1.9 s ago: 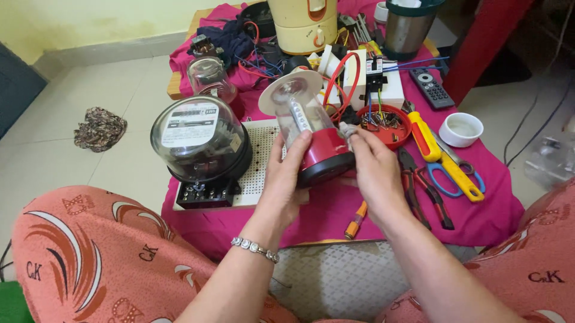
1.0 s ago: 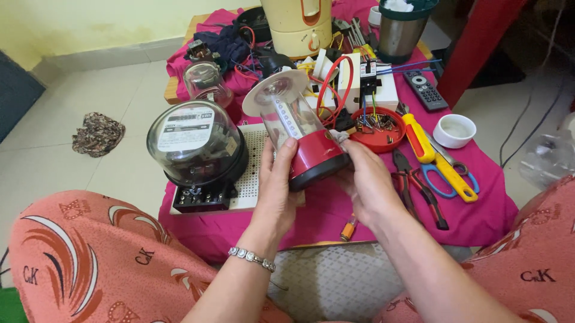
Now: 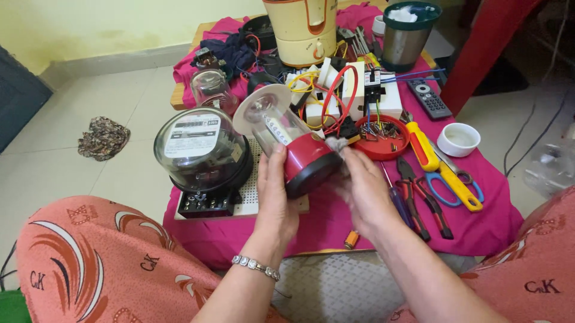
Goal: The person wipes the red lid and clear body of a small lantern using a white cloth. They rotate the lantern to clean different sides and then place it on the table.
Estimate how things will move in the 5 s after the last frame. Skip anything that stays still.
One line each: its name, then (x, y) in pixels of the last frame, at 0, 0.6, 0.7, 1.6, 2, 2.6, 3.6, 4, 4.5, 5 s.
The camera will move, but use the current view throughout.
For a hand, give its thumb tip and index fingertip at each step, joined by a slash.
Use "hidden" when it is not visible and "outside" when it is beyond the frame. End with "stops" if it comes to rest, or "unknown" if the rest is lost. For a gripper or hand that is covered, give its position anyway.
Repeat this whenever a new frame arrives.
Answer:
red lantern with clear body: (289, 144) (290, 142) (288, 140) (292, 149) (290, 146) (300, 144) (291, 149) (313, 157) (325, 174) (317, 166)
small white cloth: (336, 144) (338, 136) (346, 142) (325, 141) (313, 145) (339, 147) (312, 157) (339, 140) (337, 135) (341, 134)
left hand: (283, 140)/(274, 138) (270, 133)/(291, 140) (269, 132)/(294, 140) (289, 141)/(299, 153) (296, 141)/(295, 150) (294, 144)/(295, 154) (279, 132)/(293, 141) (292, 139)/(290, 139) (320, 162)/(305, 146) (288, 157)/(316, 163)
right hand: (343, 148)/(337, 146) (346, 142)/(337, 139) (345, 147)/(335, 147) (328, 151)/(322, 142) (328, 154)/(318, 141) (338, 147)/(332, 155) (325, 168)/(309, 143) (343, 152)/(339, 143) (346, 143)/(345, 129) (344, 143)/(342, 128)

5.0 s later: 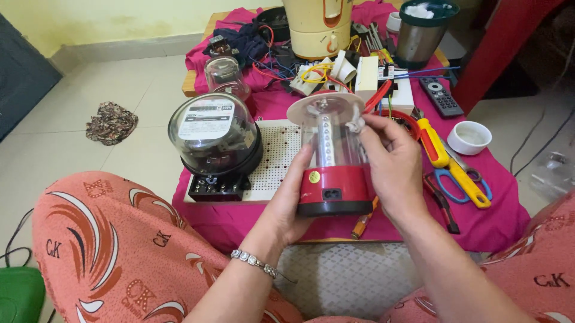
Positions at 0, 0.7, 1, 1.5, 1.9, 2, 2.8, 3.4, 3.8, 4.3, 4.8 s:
red lantern with clear body: (330, 154) (332, 163) (336, 158) (330, 154) (316, 153) (304, 150) (298, 138) (312, 135) (310, 126) (307, 127) (312, 133)
small white cloth: (356, 123) (330, 128) (341, 120) (339, 129) (337, 135) (327, 136) (332, 137) (361, 126) (310, 149) (314, 154) (364, 134)
left hand: (303, 142)/(328, 152) (336, 144)/(313, 136) (341, 151)/(316, 138) (300, 140)/(322, 142) (284, 138)/(322, 156) (277, 135)/(313, 149) (269, 128)/(302, 145) (293, 107)/(327, 125) (286, 112)/(320, 129) (285, 114)/(318, 125) (315, 120)/(298, 122)
right hand: (358, 132)/(357, 118) (336, 144)/(334, 125) (350, 134)/(348, 117) (353, 140)/(348, 143) (342, 141)/(340, 130) (332, 149)/(333, 138) (334, 146)/(333, 138) (357, 138)/(362, 119) (315, 161)/(312, 150) (316, 168)/(315, 155) (369, 136)/(364, 131)

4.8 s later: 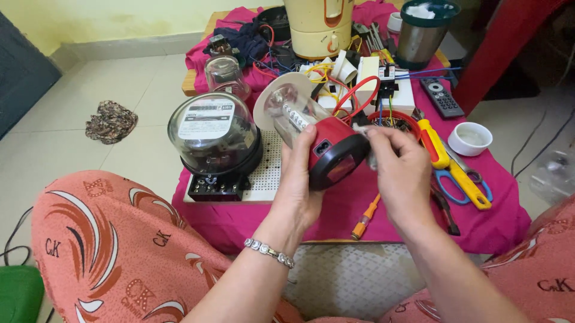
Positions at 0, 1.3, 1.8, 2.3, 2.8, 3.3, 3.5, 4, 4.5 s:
red lantern with clear body: (313, 133) (322, 129) (326, 128) (313, 134) (314, 127) (303, 129) (306, 131) (325, 137) (329, 140)
small white cloth: (365, 135) (367, 139) (362, 129) (340, 130) (356, 143) (353, 152) (353, 145) hidden hidden
left hand: (315, 120)/(298, 121) (325, 131)/(291, 120) (311, 125)/(301, 125) (330, 128)/(305, 130) (330, 138)/(295, 128) (317, 131)/(277, 131) (319, 131)/(283, 130) (339, 151)/(303, 127) (355, 159)/(308, 124)
right hand: (370, 136)/(365, 131) (364, 135)/(359, 135) (368, 134)/(363, 122) (352, 134)/(341, 130) (364, 146)/(358, 145) (356, 147)/(350, 141) (364, 141)/(353, 137) (354, 147)/(348, 151) (365, 152)/(363, 180)

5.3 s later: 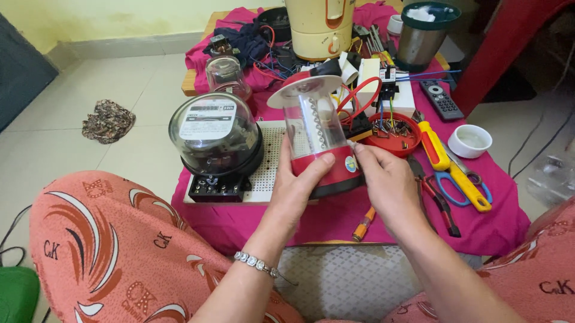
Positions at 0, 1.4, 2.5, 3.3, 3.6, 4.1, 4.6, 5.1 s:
red lantern with clear body: (319, 135) (334, 145) (332, 138) (300, 130) (309, 132) (299, 124) stops
small white cloth: hidden hidden hidden (356, 151) (378, 152) (368, 156) (359, 164) (356, 158)
left hand: (337, 151)/(290, 126) (354, 168)/(312, 121) (348, 159)/(314, 125) (280, 134)/(306, 146) (308, 146)/(307, 141) (293, 135)/(295, 129) (291, 133)/(293, 126) (298, 140)/(291, 125)
right hand: (362, 152)/(351, 152) (356, 156)/(345, 172) (363, 144)/(359, 157) (348, 145)/(349, 132) (356, 144)/(351, 138) (368, 144)/(358, 143) (358, 148)/(351, 142) (354, 145)/(349, 140)

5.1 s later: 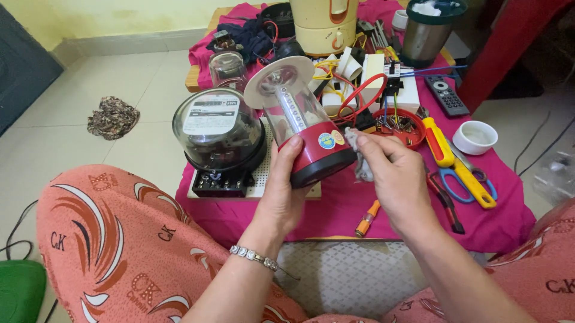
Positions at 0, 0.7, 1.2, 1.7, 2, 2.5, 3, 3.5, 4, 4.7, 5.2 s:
red lantern with clear body: (300, 124) (313, 130) (315, 141) (317, 146) (313, 143) (306, 143) (309, 140) (314, 139) (305, 140) stops
small white cloth: (359, 154) (368, 162) (365, 178) (366, 180) (368, 184) (365, 182) (365, 190) (364, 181) (361, 177) (354, 174) (359, 181)
left hand: (301, 136)/(293, 121) (307, 144)/(313, 144) (309, 156)/(292, 130) (313, 159)/(300, 135) (308, 152)/(296, 133) (298, 149)/(298, 137) (309, 150)/(288, 133) (313, 150)/(293, 134) (292, 142)/(312, 143) (288, 140)/(316, 147) (275, 139)/(317, 148)
right hand: (357, 141)/(352, 136) (356, 142)/(351, 141) (357, 161)/(350, 156) (360, 160)/(355, 166) (356, 167)/(353, 158) (353, 159)/(354, 162) (354, 170)/(357, 174) (362, 166)/(358, 170) (363, 160)/(359, 164) (356, 158)/(353, 154) (363, 162)/(355, 167)

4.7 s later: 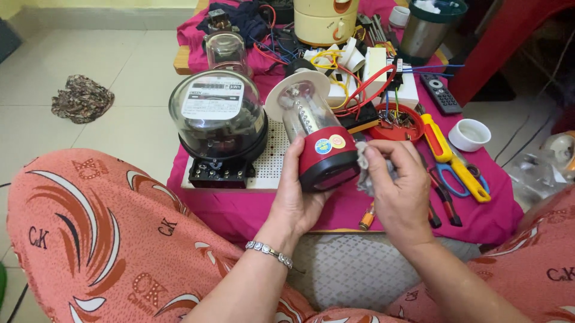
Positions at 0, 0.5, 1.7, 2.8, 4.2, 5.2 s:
red lantern with clear body: (314, 130) (316, 130) (334, 124) (339, 126) (313, 125) (328, 126)
small white cloth: (365, 167) (368, 175) (377, 164) (379, 144) stops
left hand: (298, 130)/(322, 138) (284, 128)/(326, 139) (312, 133)/(331, 139) (335, 148)/(334, 135) (300, 131)/(324, 136) (314, 142)/(336, 139)
right hand: (368, 151)/(365, 146) (373, 155)/(363, 160) (376, 146)/(371, 142) (377, 137)/(371, 132) (360, 153)/(361, 135) (388, 140)/(376, 133)

